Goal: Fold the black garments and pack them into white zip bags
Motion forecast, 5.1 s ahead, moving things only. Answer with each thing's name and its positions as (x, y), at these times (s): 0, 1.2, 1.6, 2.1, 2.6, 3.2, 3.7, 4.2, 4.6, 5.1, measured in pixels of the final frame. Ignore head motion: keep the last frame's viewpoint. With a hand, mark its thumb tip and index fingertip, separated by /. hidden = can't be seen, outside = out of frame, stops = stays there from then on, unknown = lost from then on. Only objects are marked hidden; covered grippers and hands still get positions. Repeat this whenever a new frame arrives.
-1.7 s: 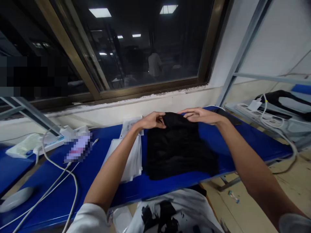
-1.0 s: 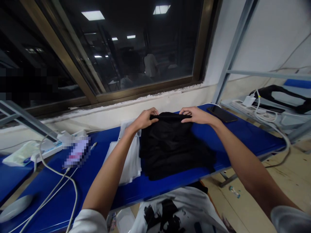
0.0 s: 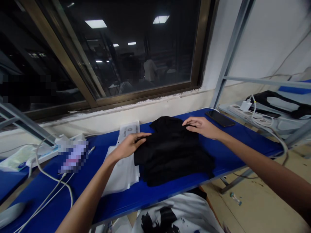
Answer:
black garment: (168, 138) (166, 145) (163, 146) (162, 146) (161, 144) (173, 139) (187, 129) (170, 143) (163, 141) hidden
white zip bag: (121, 170) (121, 170) (121, 170) (121, 170) (121, 170) (121, 169) (142, 127) (155, 127) (152, 130) (153, 140)
left hand: (147, 140)/(153, 136) (163, 161)/(167, 159) (156, 152)/(159, 147) (156, 143)/(155, 130) (154, 143)/(159, 138) (124, 154)/(124, 159) (129, 130)/(125, 133) (148, 144)/(155, 131) (152, 149)/(158, 130) (164, 155)/(169, 137)
right hand: (186, 129)/(182, 127) (147, 141)/(143, 142) (146, 134)/(143, 129) (157, 139)/(153, 137) (167, 134)/(165, 134) (167, 132)/(166, 128) (183, 125)/(181, 122) (167, 139)/(167, 134) (161, 136)/(156, 133) (154, 137)/(157, 139)

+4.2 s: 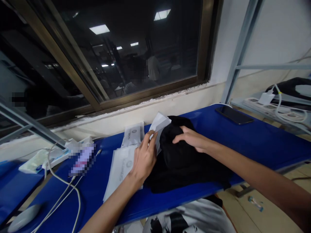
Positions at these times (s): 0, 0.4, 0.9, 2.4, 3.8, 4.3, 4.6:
black garment: (176, 146) (169, 142) hidden hidden hidden hidden hidden
white zip bag: (157, 129) (154, 132) (156, 144) (159, 139) (141, 131) (153, 141) (142, 131)
left hand: (152, 147)/(159, 133) (157, 152)/(162, 131) (169, 159)/(175, 139) (158, 140)/(157, 136) (147, 139)/(144, 131) (157, 143)/(154, 136) (140, 133)/(140, 128)
right hand: (172, 141)/(172, 135) (166, 137)/(161, 134) (158, 139)/(161, 141) (165, 133)/(163, 123) (173, 120)/(168, 117) (161, 133)/(158, 131) (163, 134)/(163, 130)

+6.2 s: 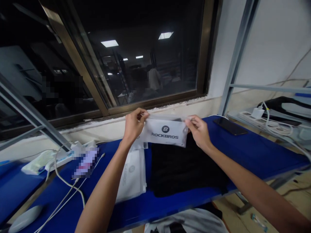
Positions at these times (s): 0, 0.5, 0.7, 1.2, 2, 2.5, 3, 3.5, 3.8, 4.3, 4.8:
white zip bag: (165, 132) (161, 121) (146, 124) (137, 138) stops
black garment: (184, 165) (184, 165) (184, 165) (184, 165) (183, 146) (182, 148) (180, 149) (182, 143) (179, 144) (179, 137) (177, 152)
left hand: (148, 115)/(148, 116) (151, 114)/(150, 116) (145, 117)/(142, 118) (143, 130)/(136, 125) (172, 132)/(171, 126) (170, 140)/(169, 138) (161, 155)/(164, 156) (158, 144)/(162, 138) (160, 146)/(163, 147) (155, 132)/(158, 130) (174, 169)/(179, 163)
right hand: (185, 121)/(185, 121) (174, 129)/(170, 128) (170, 135)/(165, 133) (184, 127)/(181, 121) (190, 124)/(183, 116) (188, 137)/(186, 134) (198, 147)/(193, 148) (199, 135)/(192, 131) (194, 140)/(189, 138) (201, 129)/(197, 128) (202, 152)/(195, 157)

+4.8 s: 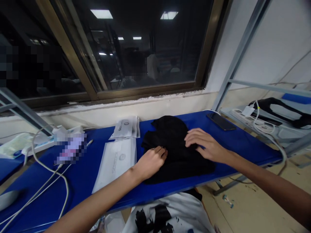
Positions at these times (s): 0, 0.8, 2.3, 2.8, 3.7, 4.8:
black garment: (168, 142) (165, 141) (163, 133) (171, 131) hidden hidden
white zip bag: (116, 164) (116, 164) (115, 161) (159, 119) (165, 130) (150, 121)
left hand: (163, 158)/(168, 153) (161, 153)/(161, 150) (127, 154)/(127, 150) (151, 132)/(155, 117) (163, 133)/(159, 123) (148, 123)/(146, 120)
right hand: (192, 143)/(185, 148) (160, 132)/(154, 129) (162, 128)/(164, 125) (171, 125)/(168, 120) (165, 124)/(164, 118) (168, 122)/(167, 120)

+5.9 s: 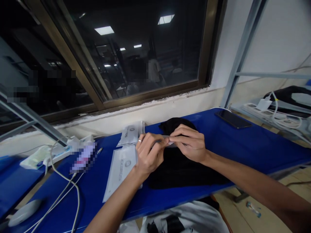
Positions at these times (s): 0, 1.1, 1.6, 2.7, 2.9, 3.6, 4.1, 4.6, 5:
white zip bag: (168, 141) hidden (133, 132) stops
black garment: (185, 168) (185, 168) (185, 168) (181, 152) (181, 150) (182, 150) (179, 150) (179, 136) (178, 151)
right hand: (174, 139)/(166, 144) (176, 125)/(172, 124) (182, 122)/(180, 121) (193, 133)/(189, 131) (191, 139)/(189, 135) (213, 179)/(203, 170) (202, 156)/(191, 143) (198, 130)/(193, 124) (201, 154)/(196, 154)

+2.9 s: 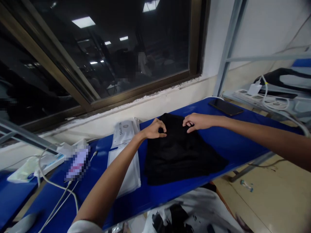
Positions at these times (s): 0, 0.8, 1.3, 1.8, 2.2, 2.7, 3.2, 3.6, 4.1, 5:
black garment: (177, 144) (179, 145) (176, 146) (175, 132) (175, 147) (172, 152) (160, 153) (154, 144) (164, 156) hidden
white zip bag: (126, 171) (126, 171) (126, 171) (126, 171) (126, 171) (126, 171) (126, 171) (126, 171) (126, 171) (166, 130)
left hand: (167, 136)/(166, 133) (161, 171)/(174, 159) (158, 141)/(159, 136) (151, 128)/(155, 123) (168, 155)/(173, 150) (169, 156)/(170, 156) (159, 152)/(158, 144) (149, 136)/(150, 128) (157, 140)/(154, 132) (159, 136)/(162, 134)
right hand: (187, 131)/(184, 128) (210, 169)/(200, 161) (198, 147)/(186, 136) (193, 122)/(187, 116) (197, 146)/(192, 146) (155, 149)/(149, 147) (172, 151)/(163, 152) (163, 127)/(159, 127) (164, 155)/(156, 145) unknown

